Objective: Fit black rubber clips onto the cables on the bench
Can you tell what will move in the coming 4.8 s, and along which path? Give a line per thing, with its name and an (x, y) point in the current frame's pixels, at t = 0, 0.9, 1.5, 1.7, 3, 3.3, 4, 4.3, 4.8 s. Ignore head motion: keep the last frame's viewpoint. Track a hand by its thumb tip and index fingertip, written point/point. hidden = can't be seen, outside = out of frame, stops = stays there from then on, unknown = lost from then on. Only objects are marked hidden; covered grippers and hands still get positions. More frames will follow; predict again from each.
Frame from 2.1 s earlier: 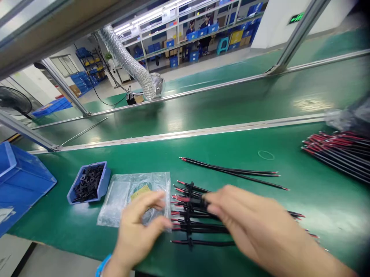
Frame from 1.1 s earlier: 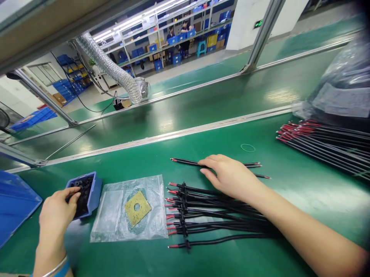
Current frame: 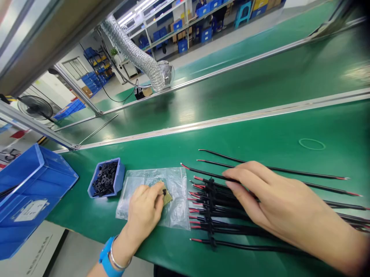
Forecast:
black cable with red tips: (260, 189) (266, 217) (271, 228) (274, 230) (283, 253) (278, 259) (274, 262) (287, 265) (285, 269)
black rubber clip: (164, 192) (173, 204) (173, 206) (175, 202) (198, 231) (208, 253) (214, 245) (214, 236) (216, 242)
left hand: (160, 196)/(164, 184) (168, 199)/(160, 199) (176, 214)/(167, 202) (179, 213)/(176, 211) (208, 254)/(194, 220) (213, 258)/(214, 244) (231, 256)/(227, 234) (224, 250)/(218, 222) (212, 242)/(219, 229)
right hand: (235, 183)/(225, 178) (220, 210)/(209, 208) (230, 223)/(211, 219) (231, 221)/(216, 220) (235, 242)/(221, 243) (233, 244)/(227, 258) (230, 245)/(227, 267) (229, 238)/(225, 250) unknown

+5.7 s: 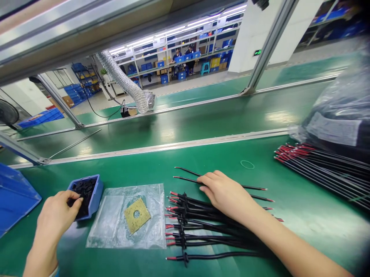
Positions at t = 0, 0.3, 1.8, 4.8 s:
black cable with red tips: (223, 189) (228, 190) (215, 217) (222, 203)
black rubber clip: (72, 202) (72, 191) (151, 217) (186, 193)
left hand: (79, 197)/(78, 200) (77, 193)/(70, 193) (146, 213)/(144, 223) (82, 195)/(81, 189)
right hand: (203, 184)/(200, 185) (203, 182)/(202, 187) (192, 220)/(183, 225) (201, 193)/(188, 195)

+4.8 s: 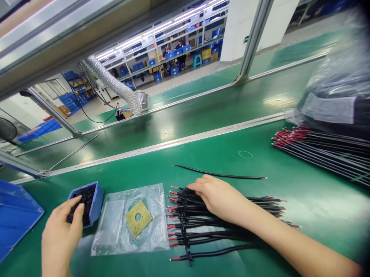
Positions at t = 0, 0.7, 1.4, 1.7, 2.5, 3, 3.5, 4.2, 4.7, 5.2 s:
black cable with red tips: (220, 175) (224, 178) (216, 189) (215, 199) (217, 223) (216, 228) (214, 244) (211, 250) (200, 245) (210, 199)
black rubber clip: hidden (85, 202) (136, 211) (145, 209) (151, 218) (159, 231) (174, 250) (181, 250) (182, 243) (190, 196)
left hand: (83, 205)/(82, 199) (85, 203)/(86, 200) (135, 212)/(136, 208) (141, 212)/(144, 213) (149, 215)/(146, 225) (162, 242)/(154, 220) (184, 262)/(173, 243) (193, 265)/(183, 241) (172, 248)/(175, 243) (150, 233)/(152, 227)
right hand: (201, 190)/(189, 193) (208, 174)/(205, 176) (200, 187)/(189, 182) (195, 196)/(187, 195) (192, 224)/(184, 231) (192, 233)/(182, 238) (196, 241)/(189, 255) (191, 246)/(194, 266) (191, 244)/(193, 262) (196, 191)/(195, 197)

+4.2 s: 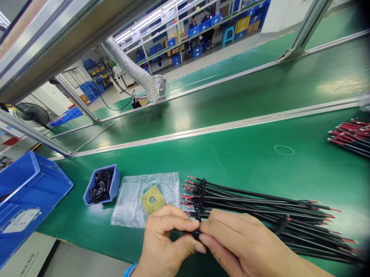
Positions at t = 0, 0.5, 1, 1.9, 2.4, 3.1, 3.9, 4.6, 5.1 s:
bundle of black cables with clips: (256, 211) (256, 211) (256, 211) (256, 211) (256, 211) (256, 211) (244, 210) (323, 181) (253, 188)
black cable with red tips: (240, 241) (233, 231) (241, 191) hidden hidden hidden hidden hidden hidden
black rubber clip: (197, 234) (198, 229) (208, 186) hidden hidden hidden hidden hidden hidden
left hand: (209, 250)/(200, 227) (187, 231)/(192, 227) (165, 215)/(167, 209) (157, 226)/(160, 225) (203, 179)/(204, 182) (189, 182)/(191, 175) (152, 207)/(153, 195) (270, 247)/(245, 191) (277, 250)/(279, 240)
right hand: (208, 233)/(210, 251) (208, 231)/(208, 247) (215, 182)/(212, 188) (224, 205)/(219, 181) (208, 183)/(207, 186) (221, 212)/(213, 180) (245, 221)/(228, 202) (296, 191)/(301, 190) (240, 183)/(249, 190)

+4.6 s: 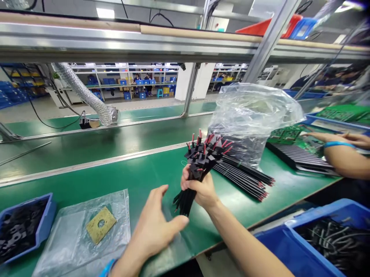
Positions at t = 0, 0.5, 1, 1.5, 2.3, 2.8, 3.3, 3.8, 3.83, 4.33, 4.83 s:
bundle of black cables with clips: (195, 177) (176, 188) (168, 193) (168, 194) (172, 186) (163, 198) (144, 175) (167, 185) (168, 185) (178, 199) (173, 190)
light green rubber band: (184, 162) (184, 162) (184, 162) (184, 162) (184, 162) (184, 162) (185, 162) (184, 169) (183, 170) (209, 167) (178, 183)
left hand: (179, 216)/(169, 189) (183, 218)/(183, 212) (178, 221)/(175, 218) (188, 204)/(176, 211) (182, 204)/(171, 183) unknown
right hand: (183, 179)/(185, 180) (162, 178)/(167, 183) (165, 183)/(172, 168) (174, 169)/(174, 173) (163, 170)/(159, 169) (166, 199)/(156, 193) (177, 162)/(178, 158) (186, 165)/(188, 173) (191, 164)/(191, 173) (208, 164)/(195, 144) (202, 161)/(186, 179)

